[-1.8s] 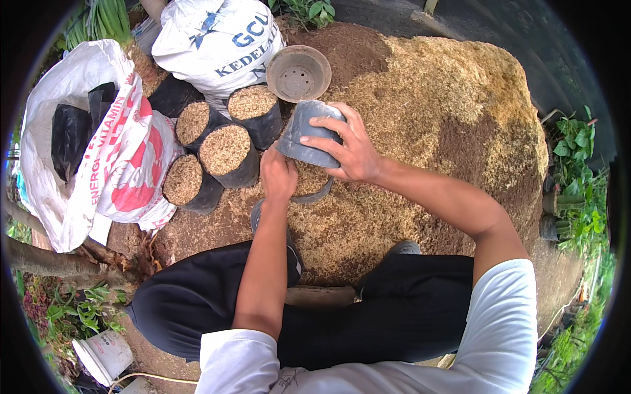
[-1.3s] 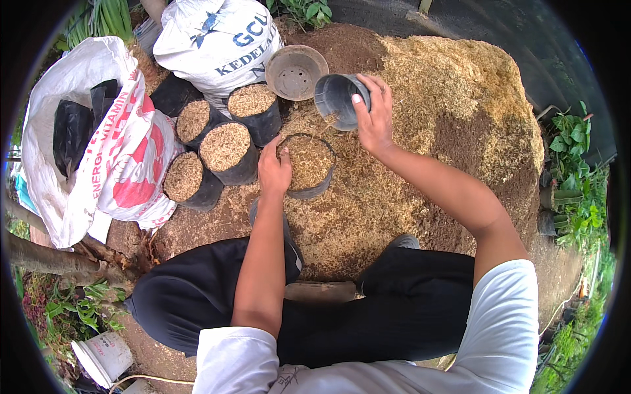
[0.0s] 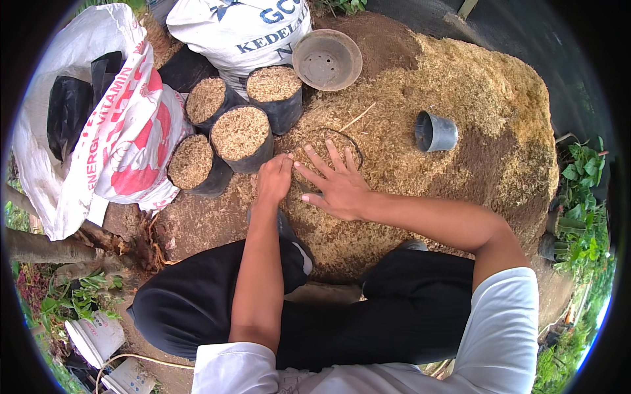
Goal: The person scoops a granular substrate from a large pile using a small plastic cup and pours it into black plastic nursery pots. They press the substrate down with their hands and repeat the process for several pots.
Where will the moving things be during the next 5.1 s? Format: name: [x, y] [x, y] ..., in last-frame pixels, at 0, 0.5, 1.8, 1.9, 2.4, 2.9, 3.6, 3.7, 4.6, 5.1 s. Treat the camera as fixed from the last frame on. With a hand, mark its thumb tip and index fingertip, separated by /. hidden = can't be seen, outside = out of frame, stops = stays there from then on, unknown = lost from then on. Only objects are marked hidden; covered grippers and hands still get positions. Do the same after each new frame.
left hand: [287, 156]/[289, 160] [286, 156]/[285, 163] [288, 154]/[285, 145] [292, 148]/[289, 138] [296, 153]/[289, 144] [299, 152]/[286, 154] [287, 166]/[280, 177] [290, 166]/[281, 174] [291, 169]/[292, 179] [288, 154]/[283, 162]
right hand: [304, 195]/[297, 158] [303, 186]/[296, 154] [293, 170]/[293, 137] [297, 174]/[298, 142] [309, 179]/[305, 146] [309, 186]/[306, 152] [309, 169]/[309, 137] [303, 161]/[303, 130] unknown

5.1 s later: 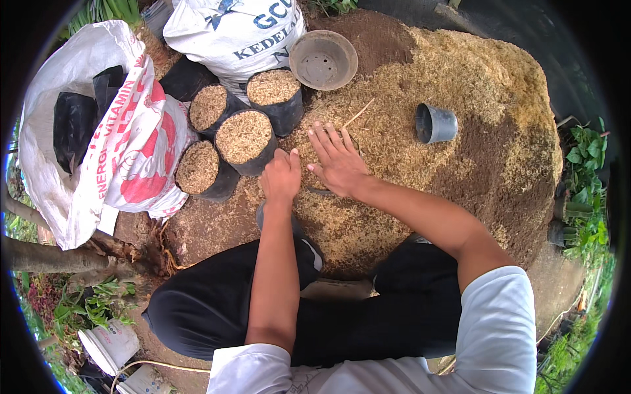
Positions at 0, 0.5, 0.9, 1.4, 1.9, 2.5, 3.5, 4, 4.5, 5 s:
small gray plastic cup: [436, 124] [436, 124] [436, 124] [436, 124] [433, 113] [439, 125] [424, 112] [350, 122] [334, 130] [381, 91]
left hand: [292, 155]/[287, 162] [291, 153]/[289, 152] [283, 135]/[283, 135] [396, 170]/[401, 157] [401, 178]/[403, 159] [410, 176]/[404, 144] [401, 153]/[401, 122] [294, 140]/[299, 130] [298, 152]/[299, 130] [341, 139]/[331, 117]
right hand: [310, 164]/[313, 131] [306, 180]/[301, 149] [298, 184]/[295, 150] [411, 167]/[410, 154] [427, 125]/[438, 95] [432, 145]/[438, 114] [443, 118]/[439, 98] [360, 154]/[338, 124] [353, 166]/[324, 140] [384, 111]/[388, 80]

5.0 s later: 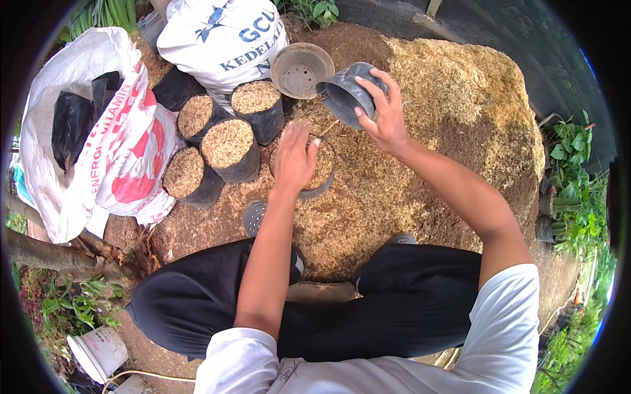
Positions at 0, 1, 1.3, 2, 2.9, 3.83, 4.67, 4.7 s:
small gray plastic cup: [352, 95] [423, 130] stops
left hand: [318, 144]/[309, 123] [338, 158]/[321, 130] [335, 152]/[324, 127] [269, 153]/[253, 145] [277, 178]/[277, 187] [285, 184]/[285, 187] [276, 173]/[278, 176] [276, 174]/[278, 175]
right hand: [357, 115]/[359, 84] [354, 130]/[357, 105] [333, 131]/[334, 122] [303, 162]/[307, 129] [276, 160]/[284, 128] [287, 183]/[280, 154] [283, 200]/[281, 163] [284, 202]/[281, 164]

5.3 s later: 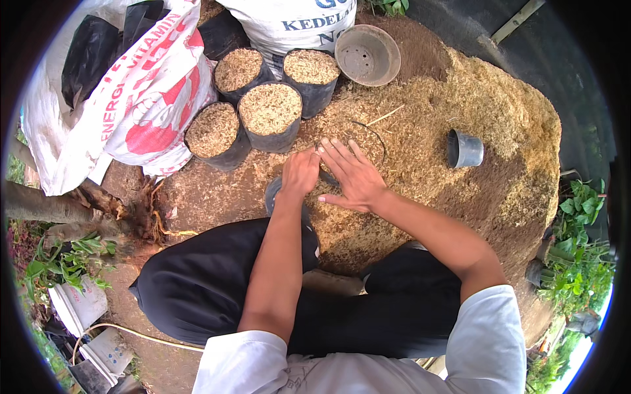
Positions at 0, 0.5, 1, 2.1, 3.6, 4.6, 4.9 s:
black plastic nursery pot with substrate: [351, 154] [349, 154] [347, 154] [344, 152] [346, 152] [328, 119] [327, 119]
left hand: [314, 151]/[313, 152] [321, 142]/[315, 141] [344, 131]/[344, 114] [379, 181]/[371, 144] [311, 140]/[301, 146] [298, 127]/[298, 139] [298, 125]/[297, 138]
right hand: [319, 198]/[324, 147] [330, 168]/[345, 127] [349, 160]/[359, 127] [378, 149]/[377, 151] [371, 152]/[375, 170] [352, 95]/[352, 106] [348, 92]/[355, 102]

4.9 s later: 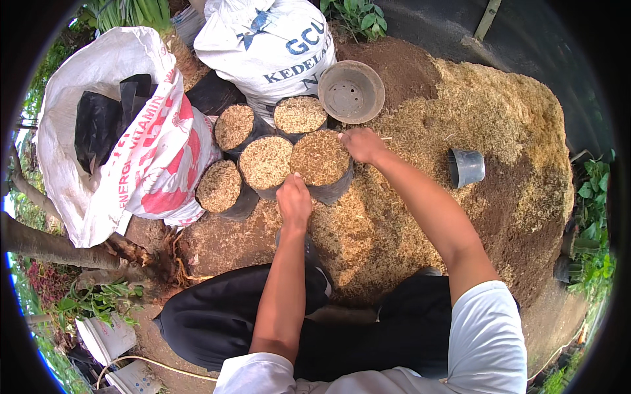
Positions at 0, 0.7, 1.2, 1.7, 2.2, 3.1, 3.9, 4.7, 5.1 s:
small gray plastic cup: [466, 167] [465, 162] [452, 151] [447, 169] [451, 167] [282, 128] [254, 135] [287, 116] [330, 100]
left hand: [296, 173]/[298, 184] [400, 203]/[401, 185] [415, 192]/[407, 166] [421, 182]/[424, 160] [414, 178]/[417, 157] [259, 167]/[257, 150] [252, 176]/[246, 157] [286, 179]/[273, 158] [285, 169]/[277, 147]
right hand: [339, 133]/[349, 140] [454, 176]/[468, 148] [442, 173]/[452, 141] [437, 184]/[449, 159] [452, 179]/[463, 157] [295, 147]/[289, 104] [285, 159]/[257, 123] [306, 114]/[316, 94] [356, 98]/[362, 88]

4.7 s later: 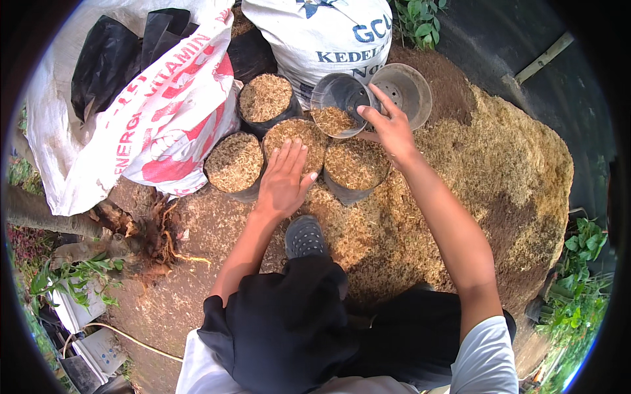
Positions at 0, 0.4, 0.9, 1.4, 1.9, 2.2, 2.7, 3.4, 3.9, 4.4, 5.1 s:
small gray plastic cup: [341, 105] [395, 104] [442, 136] [449, 157] [450, 163] [450, 167] [472, 170] [471, 185] stops
left hand: [312, 170]/[302, 143] [314, 159]/[308, 132] [311, 154]/[302, 127] [323, 149]/[318, 124] [320, 151]/[312, 125] [315, 150]/[311, 125] [292, 169]/[280, 164] [269, 168]/[270, 176] [271, 168]/[274, 180] [271, 170]/[274, 175] [284, 176]/[288, 183]
right hand: [359, 108]/[368, 89] [418, 111]/[417, 99] [468, 143]/[455, 142] [471, 165]/[460, 161] [471, 171]/[460, 169] [470, 174]/[461, 169] [484, 181]/[475, 181] [279, 177]/[277, 149] [283, 183]/[279, 154] [256, 176]/[269, 141] [264, 168]/[295, 140]

